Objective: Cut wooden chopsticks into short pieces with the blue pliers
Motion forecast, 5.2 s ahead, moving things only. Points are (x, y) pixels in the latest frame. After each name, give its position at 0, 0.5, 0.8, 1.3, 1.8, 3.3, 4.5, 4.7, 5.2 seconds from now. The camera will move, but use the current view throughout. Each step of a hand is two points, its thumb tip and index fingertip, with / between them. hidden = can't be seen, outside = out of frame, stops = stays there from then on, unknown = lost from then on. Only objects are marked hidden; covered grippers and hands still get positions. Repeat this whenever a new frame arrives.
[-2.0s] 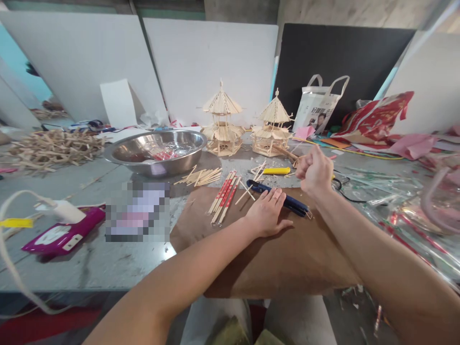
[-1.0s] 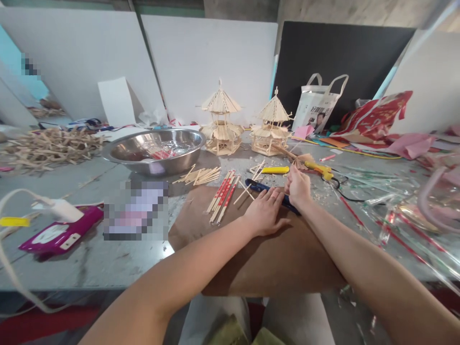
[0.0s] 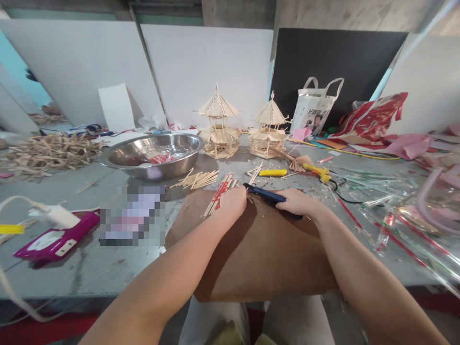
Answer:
blue pliers: (272, 197) (267, 188) (266, 185) (265, 184) (266, 182) (271, 182) stops
wooden chopstick: (252, 179) (252, 166) (251, 162) (255, 160) (253, 159) (256, 153) (259, 191) stops
left hand: (243, 193)/(242, 195) (242, 180)/(243, 186) (241, 177)/(242, 182) (242, 177)/(242, 184) (246, 173)/(244, 186) (250, 184)/(249, 187) (259, 195)/(253, 196) stops
right hand: (280, 206)/(270, 203) (281, 201)/(263, 192) (276, 201)/(261, 184) (277, 201)/(262, 182) (278, 199)/(264, 179) (276, 188)/(277, 182) (265, 192)/(268, 194) stops

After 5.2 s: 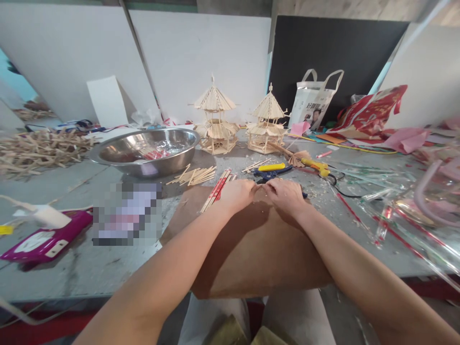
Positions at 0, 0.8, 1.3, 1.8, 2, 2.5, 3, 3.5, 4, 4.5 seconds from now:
blue pliers: (273, 178) (273, 178) (273, 178) (273, 178) (273, 178) (273, 178) (275, 180) (278, 158) (274, 166) (278, 169)
wooden chopstick: (259, 185) (260, 183) (261, 182) (260, 189) (261, 191) (262, 191) (250, 169) (251, 168) (249, 170) (264, 192)
left hand: (259, 188)/(251, 192) (245, 180)/(239, 186) (263, 186)/(262, 193) (266, 189)/(261, 201) (265, 194)/(263, 201) (267, 195)/(268, 202) (248, 179)/(250, 184) (248, 177)/(247, 180) (254, 183)/(250, 184) (266, 195)/(263, 185)
right hand: (265, 186)/(267, 190) (274, 181)/(276, 188) (265, 186)/(264, 184) (265, 187)/(262, 187) (264, 189)/(260, 189) (265, 187)/(264, 188) (281, 186)/(284, 185) (277, 177)/(283, 174) (273, 191)/(270, 182) (273, 190)/(270, 183)

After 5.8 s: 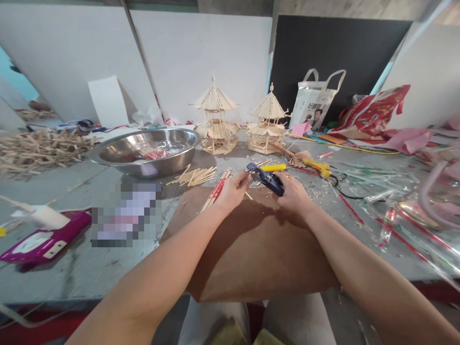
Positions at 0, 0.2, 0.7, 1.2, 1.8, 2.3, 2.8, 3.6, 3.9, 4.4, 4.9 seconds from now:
blue pliers: (267, 179) (267, 179) (267, 180) (269, 178) (268, 179) (268, 180) (268, 180) (268, 180) (269, 178) (277, 172) (279, 172)
wooden chopstick: (250, 174) (250, 175) (250, 175) (249, 175) (249, 178) (249, 178) (250, 178) (250, 178) (249, 178) (215, 168) hidden
left hand: (253, 178)/(250, 186) (253, 178)/(251, 186) (254, 178)/(250, 186) (252, 180)/(249, 188) (254, 184)/(254, 191) (254, 183)/(254, 194) (254, 183)/(254, 194) (255, 181)/(254, 193) (256, 181)/(253, 193) (216, 171)/(218, 169) (216, 177)/(220, 169)
right hand: (275, 194)/(270, 175) (274, 194)/(270, 176) (275, 194)/(270, 180) (277, 193)/(272, 173) (277, 194)/(273, 174) (277, 194)/(271, 176) (277, 194)/(270, 176) (278, 194)/(271, 179) (278, 192)/(274, 180) (285, 187)/(284, 171) (286, 186)/(287, 171)

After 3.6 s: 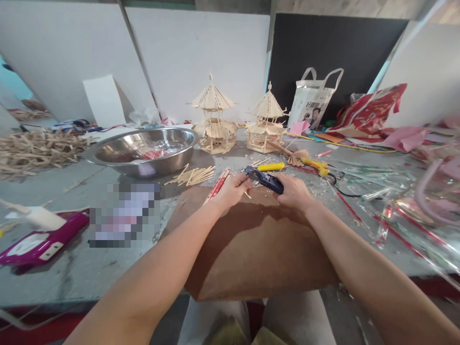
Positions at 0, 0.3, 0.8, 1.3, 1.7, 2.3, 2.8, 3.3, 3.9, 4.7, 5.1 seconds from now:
blue pliers: (267, 179) (267, 177) (275, 171) (277, 171) (275, 171) (277, 170) (278, 169) (282, 166) (284, 164) (284, 179) (276, 177)
wooden chopstick: (248, 177) (248, 178) (213, 167) hidden hidden hidden hidden hidden hidden hidden hidden
long wooden chopstick: hidden hidden hidden hidden hidden hidden hidden hidden hidden (273, 166) (282, 178)
left hand: (254, 180)/(253, 192) (254, 180)/(252, 193) (214, 171)/(216, 168) (214, 176)/(218, 169) (245, 194)/(247, 193) (204, 172)/(209, 168) (200, 184)/(205, 179) (241, 168)/(239, 167) (245, 173)/(243, 172) (251, 187)/(250, 193) (251, 196)/(251, 199)
right hand: (276, 193)/(269, 178) (277, 191)/(273, 179) (283, 186)/(282, 170) (285, 185)/(285, 170) (283, 185)/(284, 170) (283, 184)/(284, 170) (283, 184)/(285, 169) (286, 181)/(289, 167) (285, 180)/(288, 167) (273, 187)/(281, 176) (275, 183)/(266, 181)

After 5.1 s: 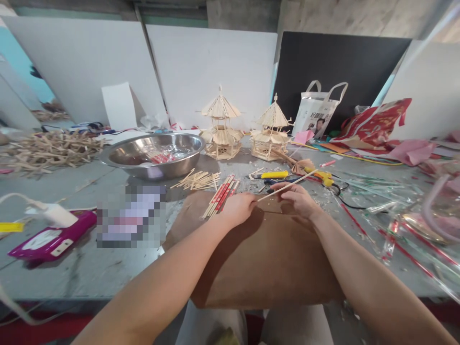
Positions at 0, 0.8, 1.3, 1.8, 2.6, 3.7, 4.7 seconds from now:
long wooden chopstick: (287, 186) (286, 185) (286, 185) (287, 185) (285, 183) (277, 178) (276, 181)
left hand: (255, 203)/(254, 206) (203, 185)/(205, 184) (200, 185)/(202, 183) (197, 181)/(196, 183) (258, 204)/(257, 207) (264, 214)/(263, 216) (253, 174)/(252, 172)
right hand: (279, 191)/(271, 189) (280, 184)/(277, 188) (281, 184)/(278, 188) (281, 184)/(278, 188) (278, 184)/(275, 191) (268, 197)/(269, 198) (268, 191)/(268, 193)

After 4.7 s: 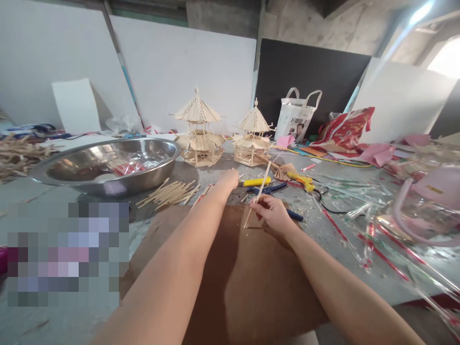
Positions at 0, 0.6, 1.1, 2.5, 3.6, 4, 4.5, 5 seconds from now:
short wooden stick piece: hidden (240, 188) (248, 206) (243, 202) (249, 211) stops
left hand: (236, 184)/(236, 181) (241, 193)/(239, 194) (246, 222)/(249, 222) (243, 219)/(240, 223) (250, 224)/(250, 229) (249, 224)/(251, 230) (249, 223)/(247, 233) (247, 222)/(249, 228)
right hand: (250, 205)/(251, 207) (251, 204)/(251, 206) (252, 207)/(251, 205) (253, 205)/(252, 204) (246, 214)/(246, 214) (247, 215)/(247, 214) (246, 217)/(246, 217) (247, 215)/(246, 218)

